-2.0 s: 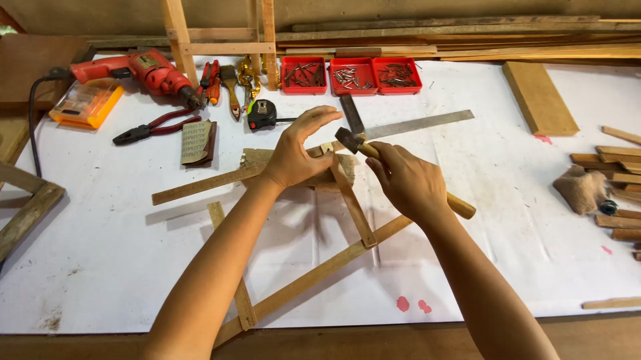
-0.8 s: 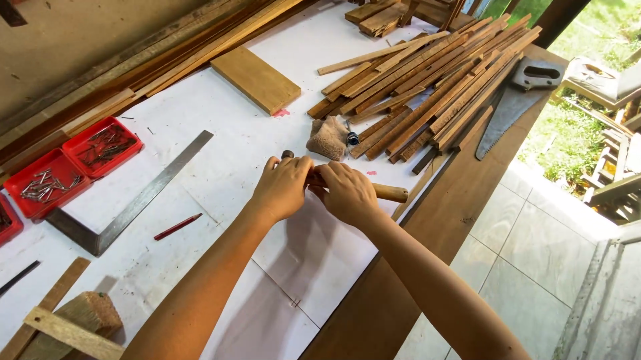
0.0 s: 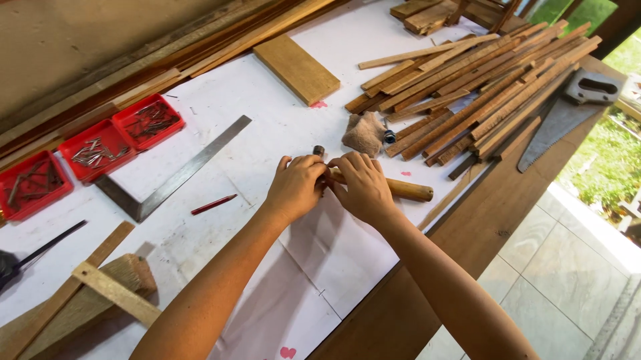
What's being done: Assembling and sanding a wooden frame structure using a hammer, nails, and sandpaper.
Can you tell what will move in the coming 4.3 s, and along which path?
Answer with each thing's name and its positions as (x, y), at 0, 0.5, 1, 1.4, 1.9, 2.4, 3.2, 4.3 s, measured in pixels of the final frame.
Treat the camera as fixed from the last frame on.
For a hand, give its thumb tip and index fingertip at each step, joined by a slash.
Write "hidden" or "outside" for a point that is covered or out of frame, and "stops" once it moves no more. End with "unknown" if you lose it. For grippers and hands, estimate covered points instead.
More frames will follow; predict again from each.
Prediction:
claw hammer with wooden handle: (368, 183) (371, 195) stops
metal try square: (175, 182) (175, 182) (175, 182) (175, 182) (182, 181) (180, 180) (20, 292) outside
light wooden slat frame: (100, 285) (100, 285) (100, 285) (100, 285) (100, 285) (100, 285) (100, 285) (168, 316)
left hand: (320, 186)/(324, 178) (215, 251)/(217, 242) (131, 281)/(131, 269) (180, 203)/(177, 193) (183, 193)/(172, 186) (191, 197)/(171, 193) (47, 306)/(19, 283) outside
right hand: (329, 183)/(331, 165) (222, 251)/(215, 237) (132, 278)/(121, 265) (187, 195)/(173, 180) (194, 181)/(184, 174) (194, 183)/(187, 175) (57, 287)/(16, 280) outside

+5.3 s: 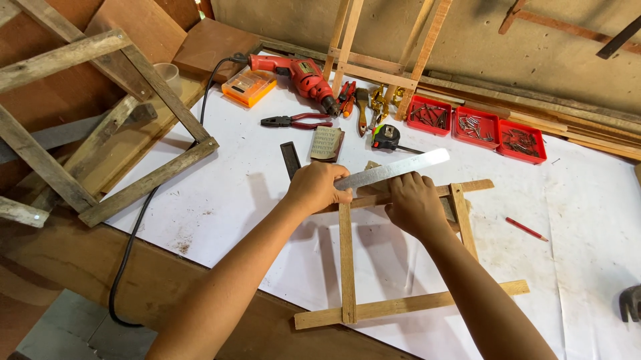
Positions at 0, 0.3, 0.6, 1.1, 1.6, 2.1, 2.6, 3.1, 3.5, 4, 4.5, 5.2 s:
metal try square: (351, 182) (349, 180) (337, 179) (341, 184) (335, 185) (335, 185) (335, 185) (332, 177) (296, 182) (285, 193) stops
light wooden slat frame: (406, 250) (399, 249) (399, 244) (403, 247) (420, 265) (432, 276) stops
rough wooden block: (416, 195) (416, 195) (416, 195) (416, 195) (416, 195) (415, 187) (412, 171) stops
left hand: (351, 195)/(345, 183) (346, 194)/(342, 180) (335, 193)/(330, 175) (357, 179)/(357, 170) (405, 217)/(405, 209) (404, 198)/(404, 189) (392, 183)/(403, 159) (360, 177)/(365, 145) (329, 192)/(338, 173) (342, 220)/(348, 201) (330, 210)/(345, 195) (349, 211)/(356, 197)
right hand: (392, 207)/(396, 184) (384, 198)/(388, 183) (389, 191)/(382, 175) (397, 194)/(398, 184) (430, 216)/(429, 200) (419, 209)/(430, 183) (428, 193)/(419, 157) (403, 161)/(396, 136) (378, 189)/(375, 177) (366, 222)/(360, 208) (369, 215)/(363, 203) (384, 219)/(374, 183)

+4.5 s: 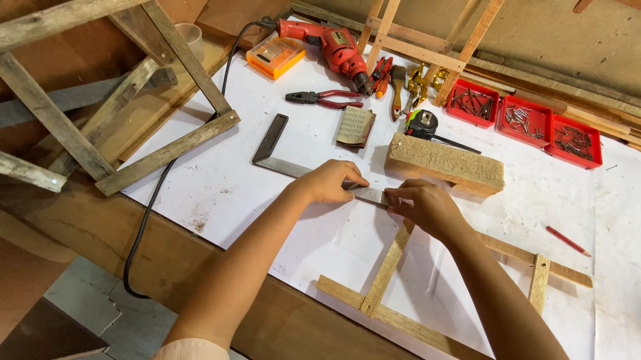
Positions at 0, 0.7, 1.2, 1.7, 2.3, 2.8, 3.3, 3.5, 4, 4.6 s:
metal try square: (304, 173) (308, 174) (311, 170) (317, 165) (317, 163) (326, 163) stops
red pencil: (568, 241) (568, 241) (568, 241) (568, 241) (568, 241) (568, 241) (568, 241) (568, 241) (578, 231) (526, 200)
left hand: (350, 200)/(367, 185) (370, 203)/(380, 188) (357, 200)/(373, 182) (352, 189)/(364, 178) (369, 199)/(373, 181) (426, 204)/(431, 191) (547, 233)/(556, 226) (547, 233)/(555, 229) (551, 224)/(553, 224) (510, 196)/(508, 192)
right hand: (391, 210)/(387, 197) (407, 217)/(402, 177) (397, 210)/(395, 197) (405, 212)/(404, 201) (409, 210)/(402, 188) (439, 210)/(440, 187) (576, 241)/(570, 228) (582, 248)/(574, 236) (577, 236)/(575, 234) (517, 209)/(514, 200)

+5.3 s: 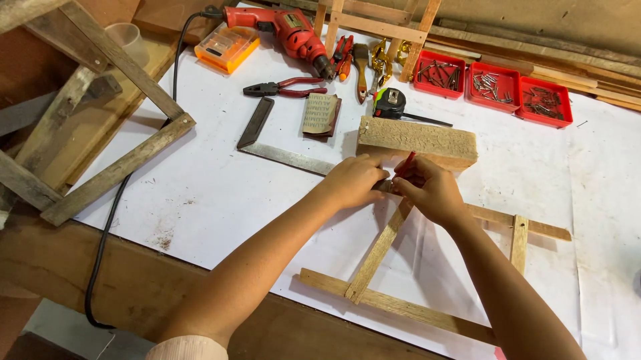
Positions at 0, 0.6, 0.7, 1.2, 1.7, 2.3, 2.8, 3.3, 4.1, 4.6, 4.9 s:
metal try square: (295, 160) (293, 161) (293, 161) (293, 163) (294, 165) (292, 163) (292, 163) (288, 160) (310, 170) (355, 171) (366, 181)
rough wooden block: (418, 143) (418, 143) (418, 143) (418, 143) (418, 149) (431, 140) (463, 140) (484, 145) stops
red pencil: (403, 167) (400, 172) (401, 171) (402, 172) (425, 154) (467, 138) (504, 141) (410, 171) (416, 155) (425, 153) (417, 178)
left hand: (381, 200)/(383, 182) (382, 197)/(381, 186) (382, 198)/(382, 185) (383, 200)/(383, 185) (379, 174)/(382, 153) (401, 155)/(414, 120) (439, 151)/(452, 119) (361, 186)/(361, 171) (364, 168)/(357, 151) (409, 147)/(399, 134) (392, 134)/(382, 113)
right hand: (397, 181)/(399, 173) (395, 185)/(398, 178) (395, 184)/(399, 176) (395, 182)/(400, 175) (429, 161)/(422, 158) (452, 170)/(462, 130) (474, 171)/(496, 133) (389, 185)/(394, 174) (405, 154)/(401, 137) (407, 164)/(420, 151) (401, 191)/(404, 182)

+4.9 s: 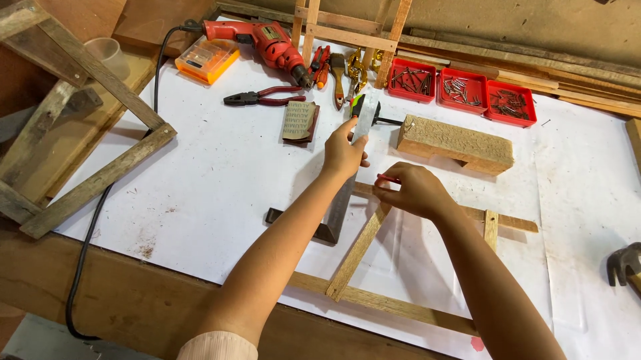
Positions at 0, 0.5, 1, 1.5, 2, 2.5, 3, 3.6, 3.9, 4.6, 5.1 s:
red pencil: (392, 180) (375, 181) (359, 176) (360, 157) (355, 162) (355, 162) (360, 157) (406, 158) (475, 166) (524, 190) (529, 197)
left hand: (367, 138)/(357, 118) (350, 185)/(362, 160) (339, 187)/(347, 163) (338, 190)/(345, 166) (340, 189)/(341, 168) (343, 188)/(343, 168) (341, 189)/(344, 166) (399, 162)/(403, 160) (464, 164)/(474, 162) (517, 175)/(518, 181) (519, 180)/(525, 176)
right hand: (378, 193)/(381, 184) (364, 191)/(365, 180) (348, 186)/(349, 176) (352, 155)/(349, 169) (345, 164)/(348, 169) (345, 166)/(347, 170) (350, 155)/(353, 162) (406, 165)/(406, 159) (492, 174)/(490, 167) (549, 197)/(547, 193) (538, 185)/(541, 173)

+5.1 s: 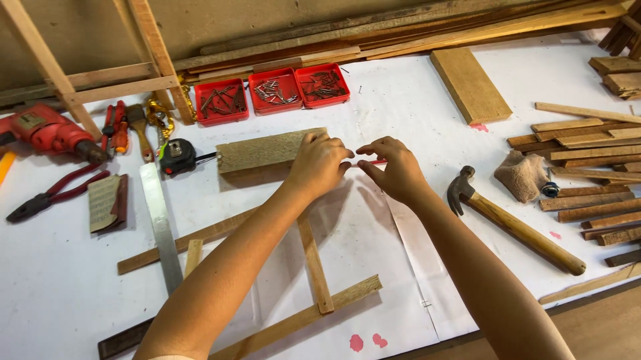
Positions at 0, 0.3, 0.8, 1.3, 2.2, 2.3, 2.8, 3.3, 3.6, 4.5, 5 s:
metal try square: (168, 260) (168, 260) (170, 266) (147, 274) (60, 296) (58, 296) (62, 293) stops
rough wooden block: (272, 154) (272, 154) (272, 154) (272, 154) (272, 154) (272, 154) (272, 154) (260, 163) (270, 161) (201, 214) (210, 208)
left hand: (347, 165)/(350, 159) (300, 188)/(300, 181) (187, 255)/(172, 256) (174, 284)/(139, 254) (93, 295)/(73, 269) (90, 289)/(73, 270) (177, 234)/(170, 214) (250, 181)/(237, 145) (257, 185)/(248, 146) (187, 246)/(173, 209) (179, 248)/(180, 207)
right hand: (360, 165)/(359, 151) (308, 188)/(306, 174) (189, 243)/(182, 233) (157, 260)/(134, 244) (74, 274)/(53, 264) (79, 272)/(58, 264) (186, 226)/(176, 209) (268, 177)/(255, 142) (272, 182)/(261, 143) (201, 245)/(185, 200) (207, 249)/(204, 243)

